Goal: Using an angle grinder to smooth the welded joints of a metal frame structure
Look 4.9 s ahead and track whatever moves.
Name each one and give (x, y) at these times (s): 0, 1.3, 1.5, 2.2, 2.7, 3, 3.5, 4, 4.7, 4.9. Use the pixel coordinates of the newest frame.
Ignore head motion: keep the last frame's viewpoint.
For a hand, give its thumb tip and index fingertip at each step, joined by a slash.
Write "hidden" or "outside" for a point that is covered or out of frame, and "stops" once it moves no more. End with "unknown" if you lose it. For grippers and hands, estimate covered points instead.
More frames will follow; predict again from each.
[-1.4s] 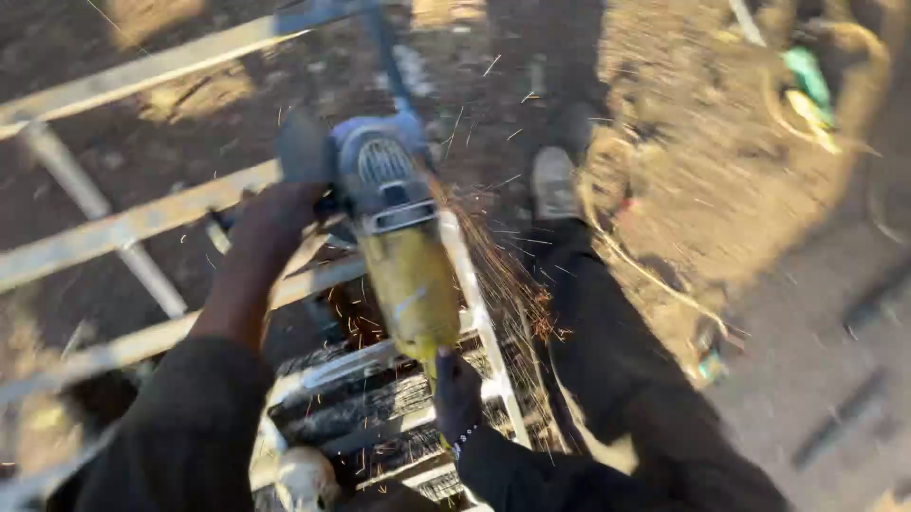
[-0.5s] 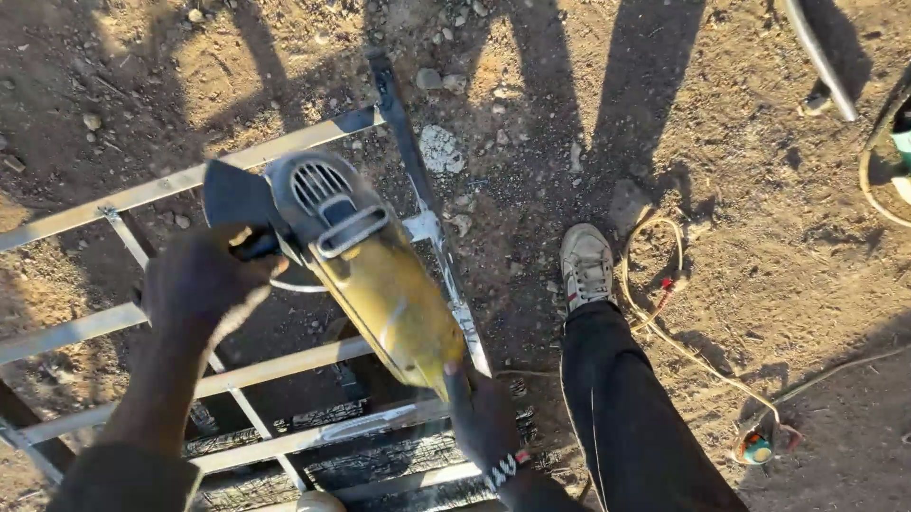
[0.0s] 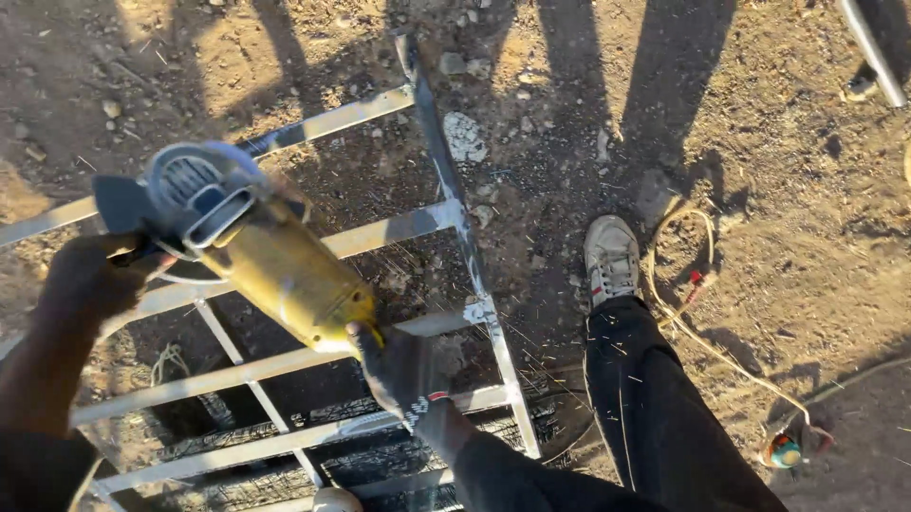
yellow angle grinder: (253, 249) (356, 219) (387, 192) (409, 200) (416, 190) (421, 196) (423, 193) (451, 206) (457, 151) (468, 171)
left hand: (169, 262)/(152, 241) (276, 201)/(262, 187) (296, 163)/(299, 147) (323, 186)/(314, 183) (335, 188)/(329, 187) (340, 198)/(339, 185) (340, 198)/(342, 184) (392, 162)/(386, 170) (377, 168)/(367, 163) (388, 187)/(375, 183)
right hand: (355, 329)/(362, 353) (424, 331)/(418, 346) (440, 312)/(433, 326) (500, 292)/(490, 317) (518, 287)/(513, 304) (524, 292)/(522, 311) (531, 285)/(523, 307) (562, 295)/(560, 316) (586, 215)/(579, 255) (597, 240)/(589, 271)

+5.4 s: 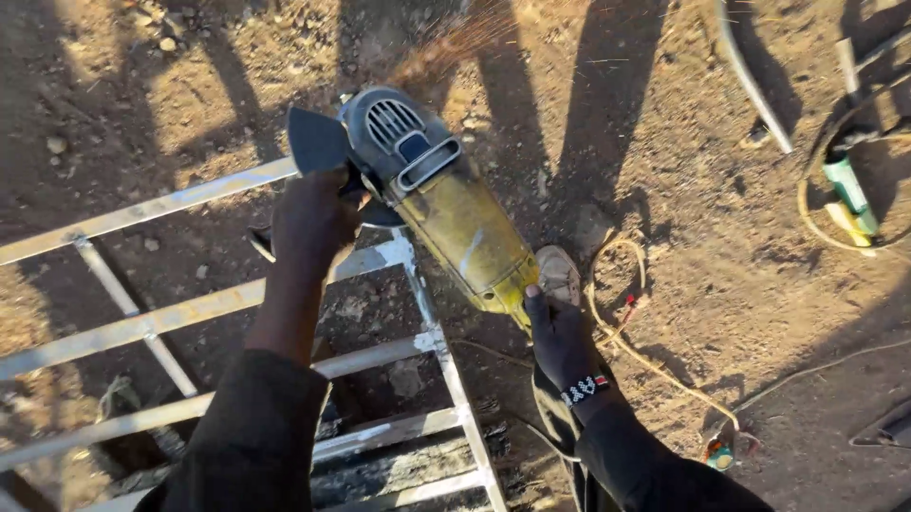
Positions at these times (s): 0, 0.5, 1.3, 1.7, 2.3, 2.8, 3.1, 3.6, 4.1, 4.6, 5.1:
yellow angle grinder: (443, 202) (384, 207) (333, 259) (356, 259) (348, 255) (360, 253) (363, 256) (366, 266) (365, 218) (400, 274) (404, 276)
left hand: (360, 197)/(354, 196) (306, 215)/(302, 203) (254, 240)/(252, 225) (254, 250)/(269, 227) (266, 239)/(270, 223) (273, 249)/(273, 239) (273, 255)/(277, 251) (294, 262)/(292, 256) (276, 208)/(272, 199) (321, 268)/(321, 268) (326, 276)/(318, 275)
right hand: (535, 285)/(524, 318) (490, 284)/(490, 299) (394, 368)/(403, 361) (407, 368)/(405, 384) (409, 383)/(417, 359) (441, 343)/(432, 365) (446, 351)/(437, 372) (459, 350)/(455, 382) (467, 301)/(461, 317) (498, 365)/(491, 363) (498, 357)/(492, 365)

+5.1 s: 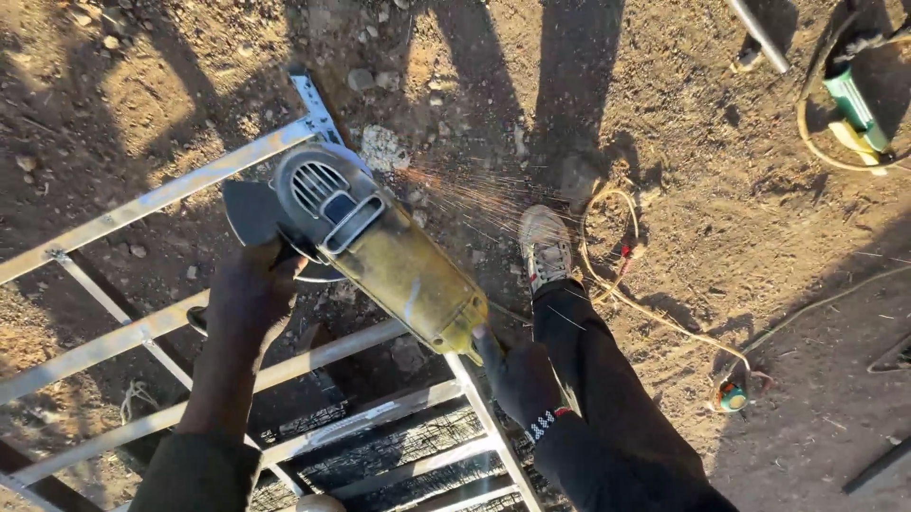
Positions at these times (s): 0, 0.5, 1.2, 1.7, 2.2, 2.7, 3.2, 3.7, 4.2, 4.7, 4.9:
yellow angle grinder: (377, 253) (370, 240) (198, 256) (176, 293) (149, 311) (191, 299) (161, 302) (133, 277) (109, 242) (89, 161) (83, 175)
left hand: (299, 262)/(292, 263) (290, 255)/(285, 248) (144, 277)/(129, 264) (114, 310)/(110, 310) (86, 332)/(83, 337) (139, 306)/(129, 315) (122, 328)/(116, 314) (132, 328)/(141, 332) (123, 324)/(146, 316) (91, 296)/(120, 285) (88, 309)/(118, 301)
right hand: (478, 325)/(478, 332) (467, 311)/(472, 323) (288, 300)/(336, 316) (258, 348)/(300, 341) (235, 366)/(276, 358) (262, 366)/(296, 365) (246, 345)/(267, 341) (210, 252)/(266, 252) (151, 148)/(216, 138) (128, 8)/(210, 3) (93, 17)/(198, 10)

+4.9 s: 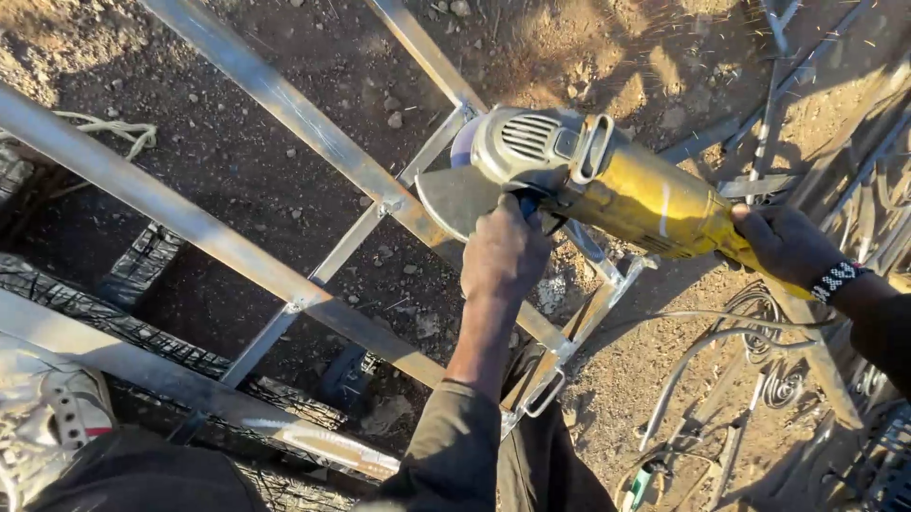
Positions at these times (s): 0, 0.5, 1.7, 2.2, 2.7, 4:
yellow angle grinder: (615, 179) (609, 189) (628, 175) (627, 167) (605, 190) (475, 235)
left hand: (526, 213)/(522, 226) (525, 216)/(519, 230) (547, 202)/(533, 220) (552, 181)/(533, 207) (530, 205)/(510, 231) (401, 202)/(385, 196)
right hand: (734, 211)/(726, 249) (716, 226)/(714, 267) (749, 208)/(756, 257) (749, 206)/(741, 248) (714, 235)/(704, 279) (543, 337)/(506, 354)

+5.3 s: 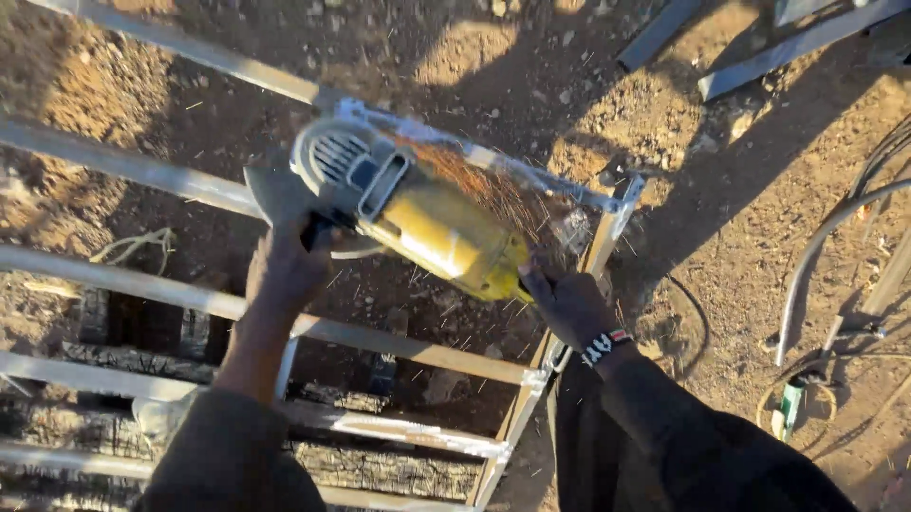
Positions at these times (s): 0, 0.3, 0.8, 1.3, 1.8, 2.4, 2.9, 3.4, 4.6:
yellow angle grinder: (410, 210) (403, 195) (400, 207) (397, 222) (389, 221) (406, 211) (414, 208) (387, 318) (404, 289)
left hand: (330, 233)/(322, 234) (321, 203)/(316, 205) (321, 209)/(314, 208) (316, 241)/(305, 247) (318, 230)/(308, 232) (331, 218)/(325, 220) (327, 222)/(315, 235) (321, 354)/(312, 348) (346, 329)/(341, 328)
right hand: (526, 262)/(525, 293) (510, 259)/(515, 295) (491, 286)/(481, 300) (504, 284)/(503, 300) (499, 280)/(499, 291) (510, 278)/(522, 322) (515, 277)/(509, 300) (491, 358)/(502, 357) (517, 327)/(529, 323)

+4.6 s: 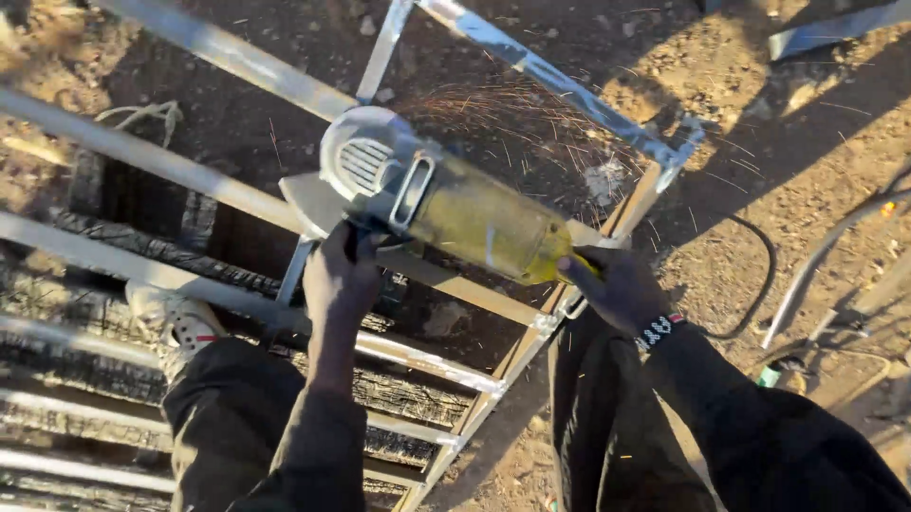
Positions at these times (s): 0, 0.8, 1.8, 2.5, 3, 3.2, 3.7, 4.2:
yellow angle grinder: (441, 203) (441, 204) (403, 224) (412, 224) (397, 210) (396, 274) (392, 313) (364, 327)
left hand: (372, 237)/(365, 236) (491, 204)/(484, 195) (323, 247)/(316, 239) (335, 251)/(325, 245) (324, 236)/(322, 238) (343, 317)/(340, 313) (312, 337)/(308, 335) (296, 345)/(283, 342)
right hand: (558, 258)/(564, 259) (558, 269)/(556, 252) (499, 287)/(503, 296) (511, 283)/(513, 288) (512, 269)/(520, 271) (505, 299)/(512, 288) (476, 361)/(490, 374) (449, 378)/(459, 384)

